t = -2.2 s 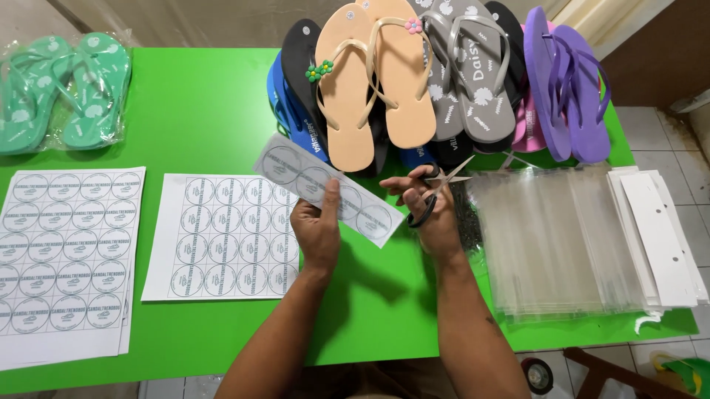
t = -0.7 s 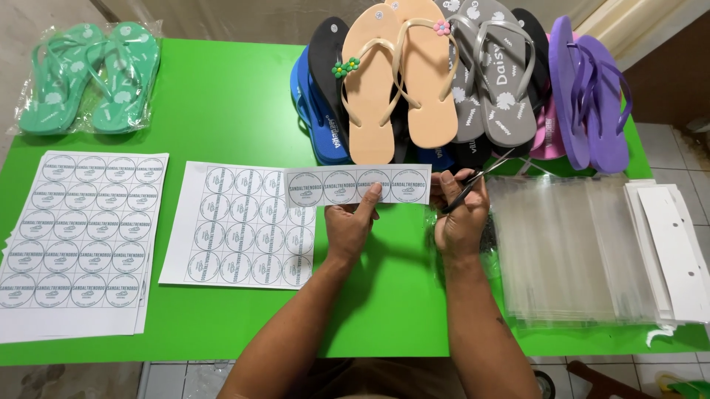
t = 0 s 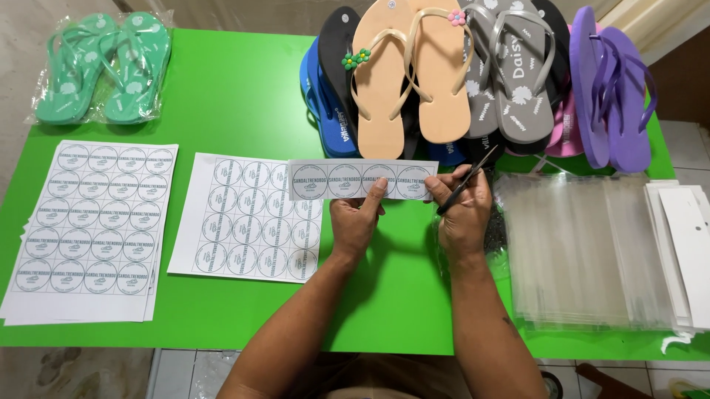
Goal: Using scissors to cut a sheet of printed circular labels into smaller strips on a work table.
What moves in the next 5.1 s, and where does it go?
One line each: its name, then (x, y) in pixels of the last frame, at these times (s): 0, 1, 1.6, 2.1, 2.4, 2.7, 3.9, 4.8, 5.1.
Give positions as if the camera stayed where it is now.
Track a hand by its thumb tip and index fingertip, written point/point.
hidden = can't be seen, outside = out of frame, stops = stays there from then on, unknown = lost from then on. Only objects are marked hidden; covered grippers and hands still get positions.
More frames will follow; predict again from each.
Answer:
black-handled scissors: (467, 181) (451, 185) (407, 206) (393, 225) (398, 221) (397, 220) stops
strip of printed circular labels: (363, 180) (342, 179) (314, 181) (316, 178) (321, 177) (321, 178) (322, 178) (334, 177) (331, 176)
left hand: (383, 183)/(382, 205) (381, 179)/(379, 193) (374, 173)/(369, 177) (382, 177)/(371, 170) (383, 180)/(380, 180) (381, 179)/(379, 179) (381, 179)/(377, 176) stops
right hand: (429, 177)/(454, 174) (420, 183)/(431, 175) (395, 210)/(383, 222) (377, 229)/(377, 246) (382, 223)/(384, 246) (379, 220)/(385, 249) stops

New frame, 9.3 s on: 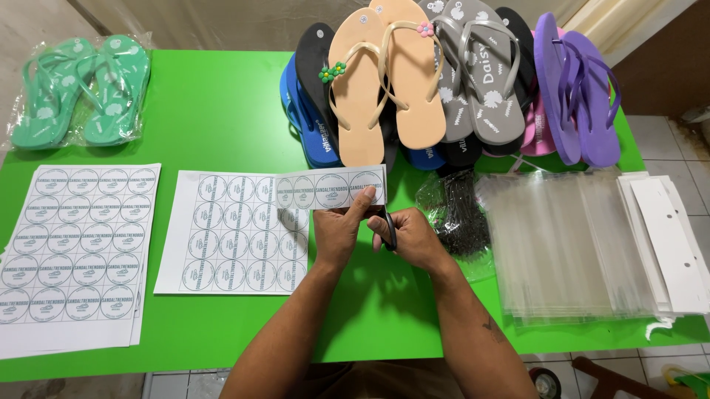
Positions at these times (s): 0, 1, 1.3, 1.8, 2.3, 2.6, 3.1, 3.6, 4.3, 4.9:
black-handled scissors: (387, 217) (389, 218) (421, 195) (440, 193) (376, 231) (372, 231) (376, 227) stops
strip of printed circular labels: (330, 187) (333, 189) (328, 188) (335, 183) (303, 175) (326, 183) stops
left hand: (371, 190)/(363, 182) (372, 195)/(361, 182) (373, 191)/(358, 177) (358, 180)/(354, 181) (323, 175)/(320, 173) (348, 182)/(344, 181) (357, 186)/(353, 186) (357, 185)/(352, 184) (356, 182)/(350, 180) (353, 181)/(347, 179)
right hand: (367, 219)/(373, 246) (368, 218)/(375, 245) (383, 200)/(386, 203) (397, 191)/(403, 192) (368, 240)/(366, 265) (360, 242)/(368, 263) (362, 233)/(371, 258) (362, 233)/(374, 259) stops

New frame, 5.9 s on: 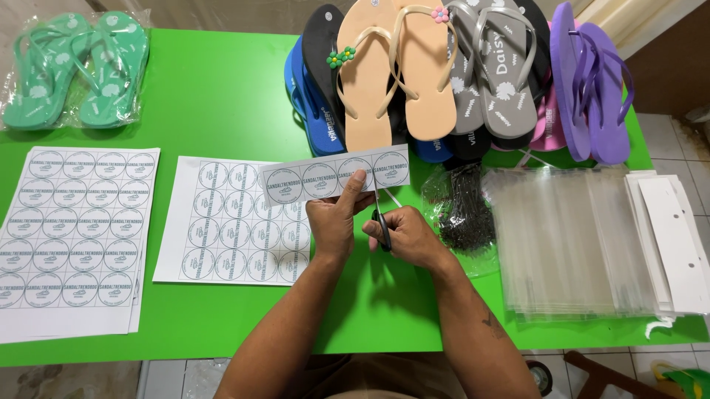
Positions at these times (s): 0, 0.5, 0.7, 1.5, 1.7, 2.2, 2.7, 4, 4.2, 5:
black-handled scissors: (379, 213) (379, 212) (379, 212) (384, 212) (384, 212) (383, 211) (381, 211) (384, 208) (383, 208) (454, 186)
strip of printed circular labels: (336, 175) (336, 176) (335, 175) (341, 179) (342, 179) (340, 179) (341, 181) (347, 185) (346, 186) (317, 175)
left hand: (367, 172)/(360, 175) (366, 175)/(359, 178) (365, 176)/(359, 178) (372, 180)/(364, 181) (372, 179)/(364, 179) (372, 180)/(365, 181) (373, 181)/(365, 182) (378, 193)/(371, 195) (381, 194)/(373, 196) (375, 179)/(359, 167)
right hand: (361, 223)/(371, 247) (361, 222)/(372, 246) (362, 224)/(373, 248) (364, 220)/(374, 245) (364, 220)/(374, 245) (364, 220)/(374, 244) (363, 220)/(373, 244) (366, 216)/(376, 243) (366, 216)/(377, 244) (412, 186)/(428, 178)

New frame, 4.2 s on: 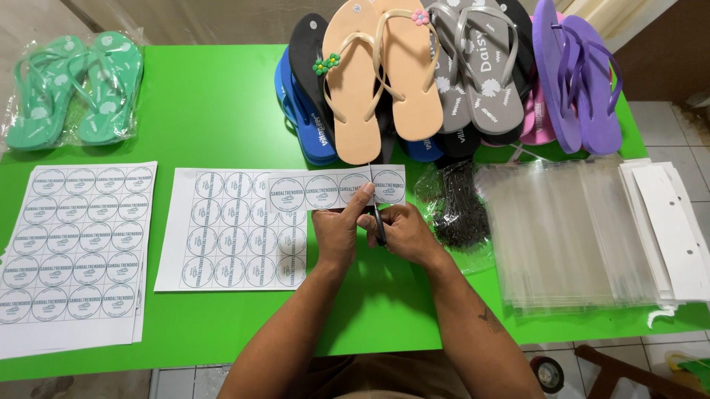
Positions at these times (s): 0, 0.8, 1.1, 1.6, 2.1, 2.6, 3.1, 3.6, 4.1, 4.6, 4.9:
black-handled scissors: (375, 209) (442, 184) (440, 185) (472, 177) (446, 180) (433, 185) (420, 189) (399, 202) (379, 222) stops
strip of printed circular labels: (337, 190) (307, 180) (331, 184) (339, 199) (286, 199) stops
single square-cut label: hidden (375, 180) (396, 191) (420, 166) (406, 166) (389, 175) (371, 185) (348, 172) (350, 174) (355, 176) (356, 175)
left hand: (372, 196)/(365, 198) (365, 181)/(349, 170) (386, 195)/(373, 183) (374, 192)/(383, 204) (309, 181)/(333, 186) (305, 183)/(357, 187) (371, 191)/(367, 198) (349, 176)/(349, 182) (351, 176)/(350, 187) stops
right hand: (358, 218)/(371, 245) (401, 187)/(417, 177) (399, 183)/(425, 177) (433, 164)/(456, 166) (413, 174)/(435, 169) (398, 182)/(417, 177) (387, 191)/(405, 181) (380, 201)/(373, 216) (360, 224)/(363, 246) (358, 223)/(364, 251) (357, 221)/(364, 252)

